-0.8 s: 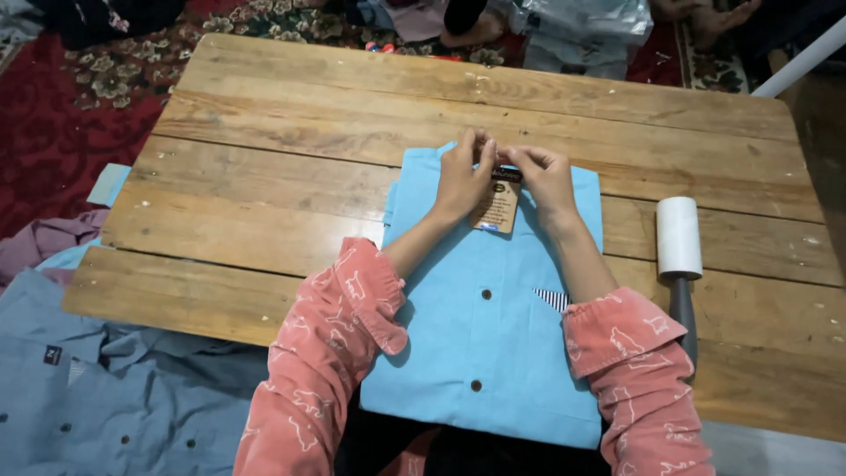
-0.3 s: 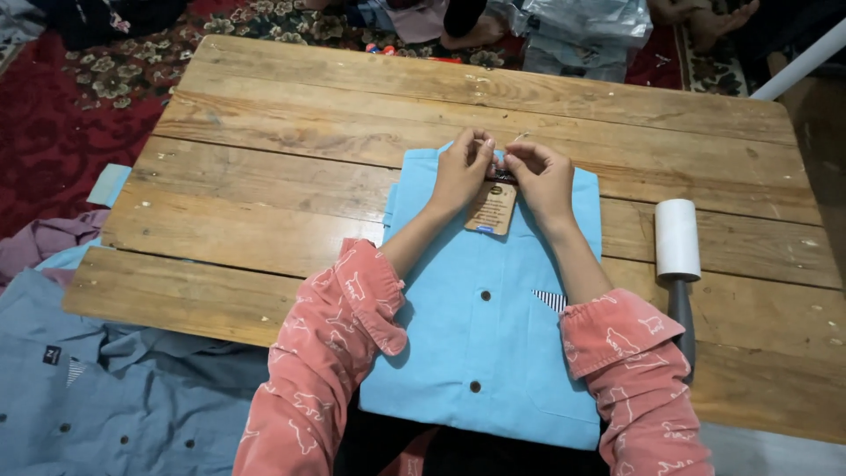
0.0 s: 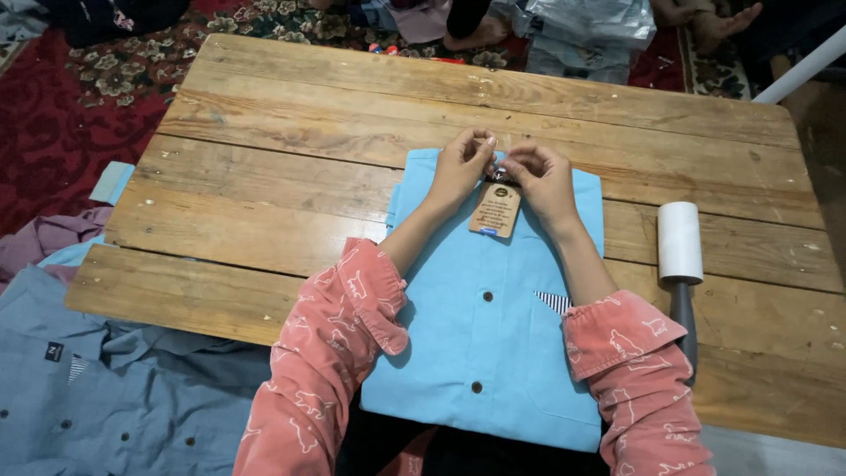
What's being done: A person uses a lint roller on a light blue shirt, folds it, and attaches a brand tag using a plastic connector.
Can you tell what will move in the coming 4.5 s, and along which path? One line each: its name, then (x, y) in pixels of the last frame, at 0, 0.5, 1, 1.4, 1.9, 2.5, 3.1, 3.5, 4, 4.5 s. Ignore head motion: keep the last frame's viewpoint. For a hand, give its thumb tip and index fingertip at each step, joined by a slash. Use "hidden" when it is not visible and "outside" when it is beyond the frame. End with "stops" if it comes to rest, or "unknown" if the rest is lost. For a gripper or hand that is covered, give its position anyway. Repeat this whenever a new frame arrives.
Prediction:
left hand: (492, 141)/(496, 140) (503, 152)/(503, 134) (506, 151)/(508, 143) (505, 154)/(508, 143) (503, 158)/(518, 153) (502, 157)/(520, 162) (512, 154)/(517, 145) (505, 162)/(485, 92) (512, 165)/(515, 152) (505, 153)/(505, 148)
right hand: (505, 164)/(512, 144) (502, 164)/(504, 159) (505, 160)/(511, 150) (520, 153)/(519, 135) (504, 161)/(514, 148) (520, 155)/(521, 144) (525, 149)/(534, 140) (512, 168)/(514, 166) (513, 160)/(533, 149) (511, 155)/(531, 150)

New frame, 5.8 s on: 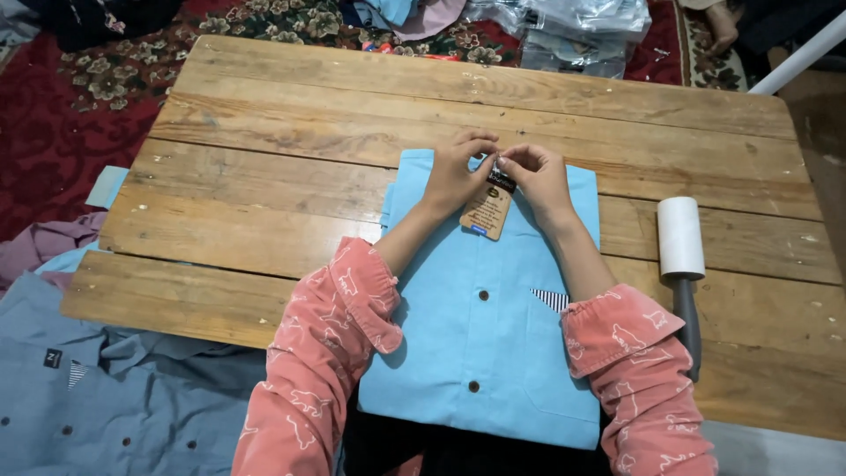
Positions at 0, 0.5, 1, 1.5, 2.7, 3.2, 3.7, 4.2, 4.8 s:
brown cardboard brand tag: (488, 208) (486, 206) (487, 207) (485, 206) (506, 207) (523, 190) stops
left hand: (497, 153)/(499, 147) (495, 156)/(497, 154) (493, 159)/(497, 155) (491, 161)/(493, 157) (474, 171)/(471, 167) (473, 166)/(459, 114) (457, 233)/(449, 186) (466, 216)/(464, 174) (456, 223)/(453, 183)
right hand: (498, 162)/(502, 152) (501, 158)/(503, 153) (503, 162)/(501, 151) (498, 164)/(503, 149) (517, 171)/(511, 161) (535, 196)/(560, 187) (518, 301)/(550, 261) outside outside

